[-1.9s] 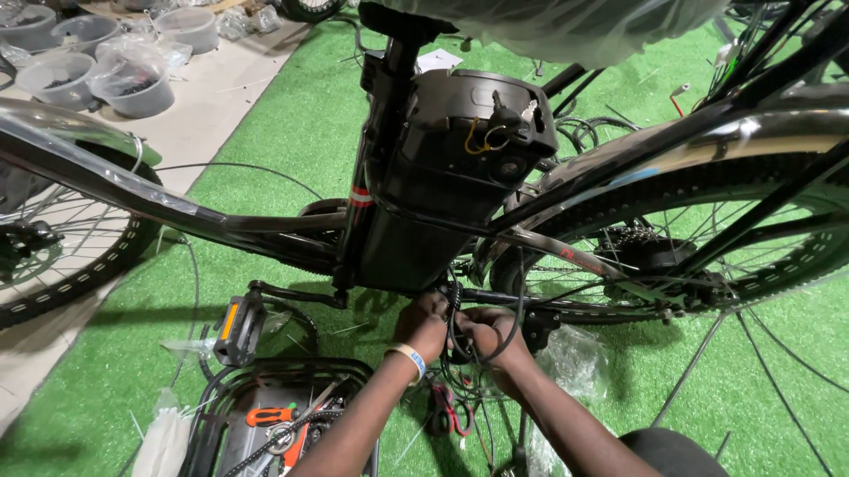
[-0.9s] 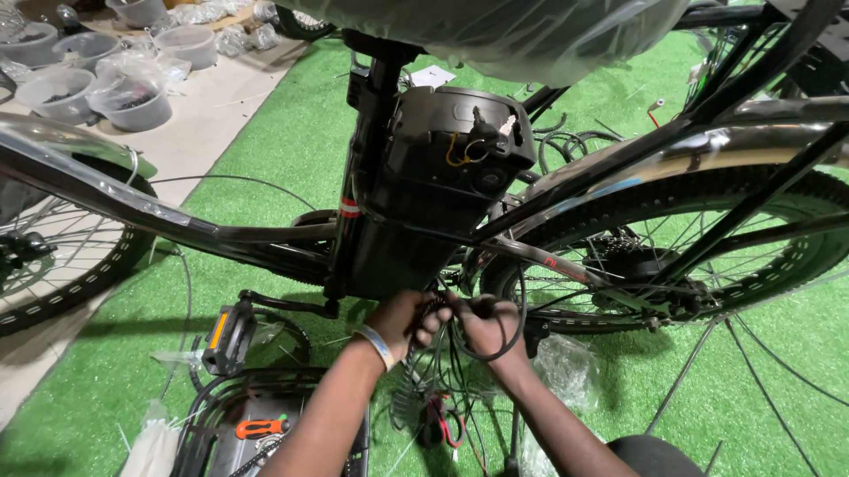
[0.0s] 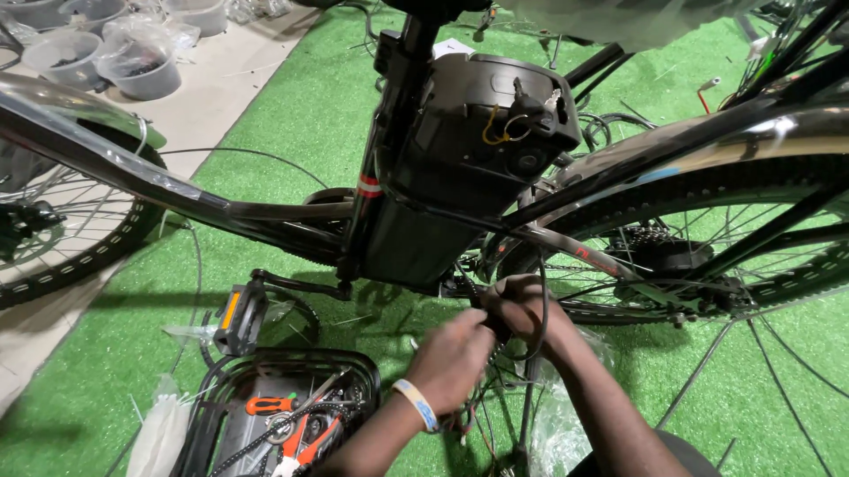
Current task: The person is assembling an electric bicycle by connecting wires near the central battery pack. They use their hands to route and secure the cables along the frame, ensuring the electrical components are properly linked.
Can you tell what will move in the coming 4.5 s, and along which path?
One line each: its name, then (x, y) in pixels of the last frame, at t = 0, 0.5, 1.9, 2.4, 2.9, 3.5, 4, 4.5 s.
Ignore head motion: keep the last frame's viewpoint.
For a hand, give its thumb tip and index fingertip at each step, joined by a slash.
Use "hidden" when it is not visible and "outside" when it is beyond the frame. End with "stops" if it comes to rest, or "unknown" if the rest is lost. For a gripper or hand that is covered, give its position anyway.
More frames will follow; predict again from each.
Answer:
black spiral cable wrap: (488, 329) (487, 342) (456, 297) (439, 309) (472, 299) (465, 307) (473, 327) (458, 299)
bundle of black wires: (483, 371) (468, 366) (454, 350) (467, 349) (461, 349) (464, 355) (462, 353) (457, 359)
left hand: (486, 328)/(494, 321) (469, 312)/(478, 320) (447, 298)/(448, 310) (448, 281)/(454, 315) (460, 309)/(466, 309) (465, 315)/(472, 327) (455, 316)/(462, 326) (459, 316)/(459, 325)
right hand: (495, 297)/(482, 310) (491, 309)/(489, 299) (451, 323)/(463, 319) (449, 328)/(468, 302) (476, 306)/(469, 289) (473, 309)/(472, 299) (486, 329)/(483, 305) (488, 352)/(489, 325)

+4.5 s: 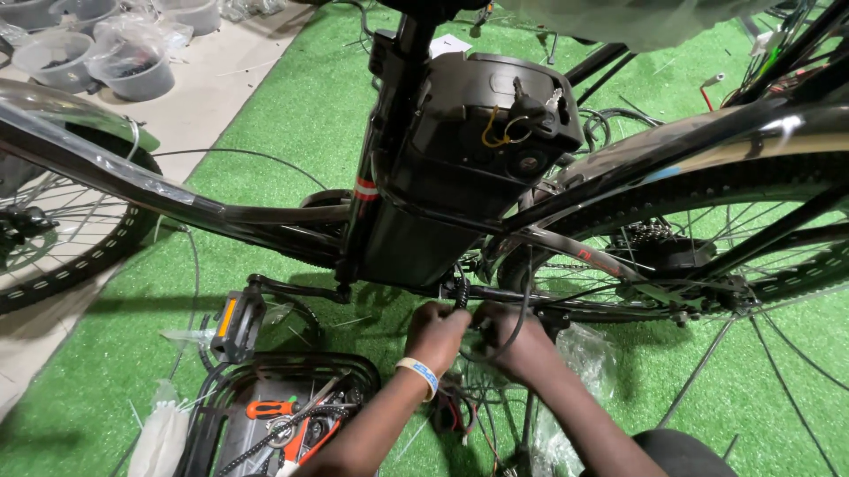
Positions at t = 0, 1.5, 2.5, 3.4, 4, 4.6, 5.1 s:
black spiral cable wrap: (462, 299) (469, 300) (440, 318) (469, 289) (470, 303) (475, 330) (472, 302)
left hand: (463, 317)/(463, 326) (460, 320)/(458, 316) (446, 285)/(455, 316) (415, 238)/(448, 283) (468, 315)/(474, 338) (480, 330)/(476, 332) (461, 319)/(464, 322)
right hand: (493, 353)/(493, 325) (481, 330)/(470, 321) (460, 311)/(476, 295) (467, 310)/(475, 311) (498, 321)/(493, 307) (494, 323)/(494, 314) (483, 328)/(478, 317)

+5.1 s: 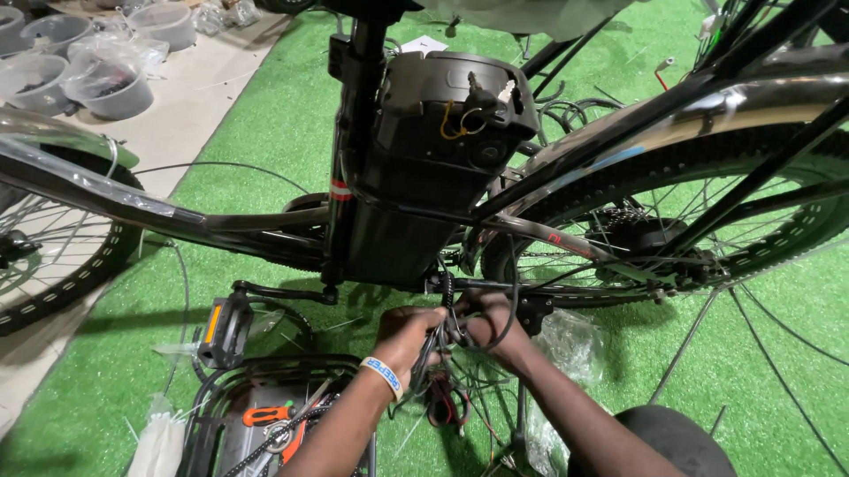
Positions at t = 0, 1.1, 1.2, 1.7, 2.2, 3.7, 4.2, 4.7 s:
black spiral cable wrap: (448, 299) (440, 304) (443, 303) (447, 304) (439, 307) (459, 327) (446, 301) (446, 303)
left hand: (439, 316)/(443, 319) (435, 322)/(440, 328) (434, 323)/(443, 328) (438, 325)/(435, 321) (420, 307)/(425, 323) (449, 321)/(448, 340) (440, 319)/(446, 327) (433, 330)/(436, 313)
right hand: (460, 324)/(456, 313) (447, 328)/(452, 323) (451, 328)/(452, 327) (457, 324)/(448, 322) (444, 325)/(449, 322) (469, 303)/(479, 305) (447, 334)/(452, 329) (457, 335)/(458, 340)

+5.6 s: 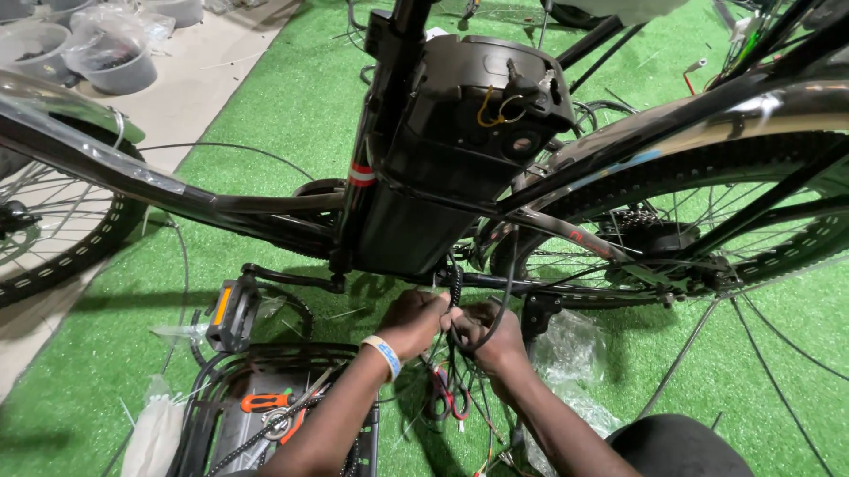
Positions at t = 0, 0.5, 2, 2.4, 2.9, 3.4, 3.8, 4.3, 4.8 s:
black spiral cable wrap: (455, 291) (454, 290) (466, 296) (467, 305) (462, 299) (454, 299) (454, 301) (449, 292) (457, 291)
bundle of black wires: (454, 347) (456, 345) (458, 349) (459, 350) (451, 352) (442, 349) (441, 349) (432, 347) (443, 346)
left hand: (447, 296)/(448, 329) (450, 286)/(453, 319) (463, 308)/(467, 323) (469, 312)/(467, 319) (460, 309)/(463, 323) (443, 321)/(448, 316) (435, 318)/(448, 317) (432, 304)/(435, 317) (432, 302)/(432, 316)
right hand: (457, 317)/(462, 318) (468, 304)/(465, 307) (472, 312)/(477, 307) (475, 316)/(481, 309) (471, 330)/(473, 325) (460, 331)/(460, 326) (462, 323)/(462, 323) (454, 336)/(460, 339) (439, 316)/(463, 307)

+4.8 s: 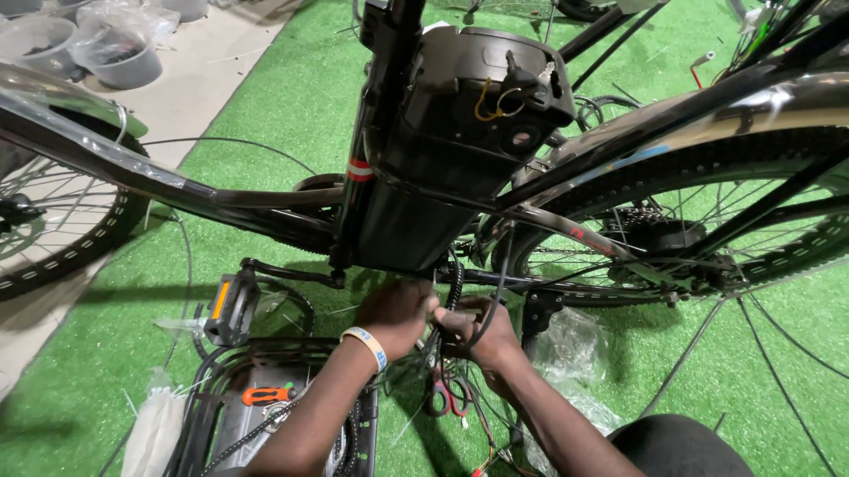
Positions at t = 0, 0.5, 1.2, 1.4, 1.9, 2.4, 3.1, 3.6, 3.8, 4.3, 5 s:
bundle of black wires: (440, 344) (450, 344) (442, 348) (441, 355) (446, 348) (448, 351) (453, 360) (445, 362) (448, 361) (445, 349) (442, 363)
left hand: (429, 300)/(430, 314) (441, 284)/(437, 316) (453, 310)/(449, 329) (455, 313)/(449, 322) (435, 331)/(447, 309) (445, 330)/(447, 314) (431, 340)/(440, 328) (435, 311)/(432, 325) (434, 300)/(433, 324) (454, 299)/(450, 319) (456, 328)/(445, 321)
right hand: (436, 314)/(461, 306) (447, 312)/(452, 307) (471, 311)/(464, 311) (462, 321)/(464, 315) (461, 336)/(463, 331) (476, 335)/(474, 334) (477, 324)/(473, 318) (437, 328)/(456, 312) (435, 332)/(456, 317) (450, 313)/(459, 316) (461, 314)/(464, 321)

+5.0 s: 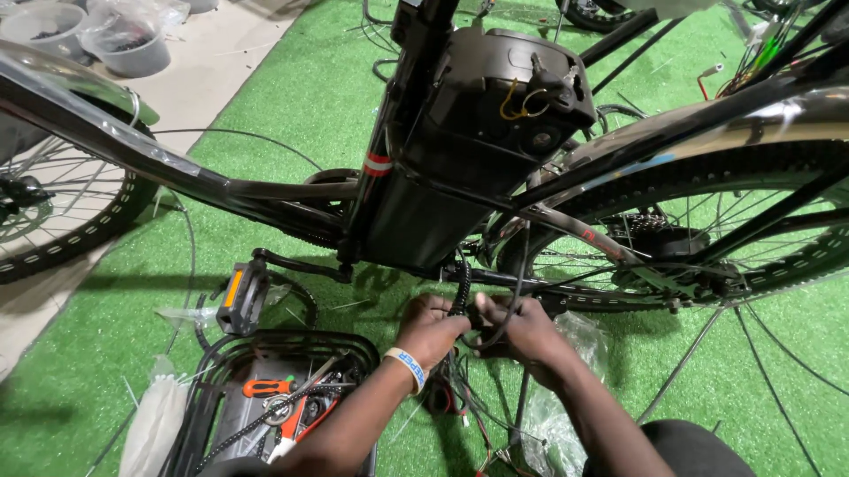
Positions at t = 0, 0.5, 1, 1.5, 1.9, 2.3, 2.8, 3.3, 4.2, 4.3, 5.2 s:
left hand: (466, 323)/(455, 316) (448, 311)/(453, 309) (444, 312)/(446, 312) (449, 312)/(443, 323) (444, 291)/(437, 320) (451, 290)/(452, 309) (454, 299)/(460, 321) (466, 318)/(461, 323) (448, 311)/(447, 315) (448, 311)/(445, 316) (448, 278)/(448, 311)
right hand: (473, 308)/(475, 317) (468, 323)/(470, 325) (467, 327)/(462, 329) (451, 323)/(449, 325) (449, 328)/(468, 316) (469, 311)/(463, 306) (461, 315)/(470, 313) (476, 321)/(472, 312) (466, 326)/(469, 327) (457, 328)/(462, 332) (458, 311)/(472, 313)

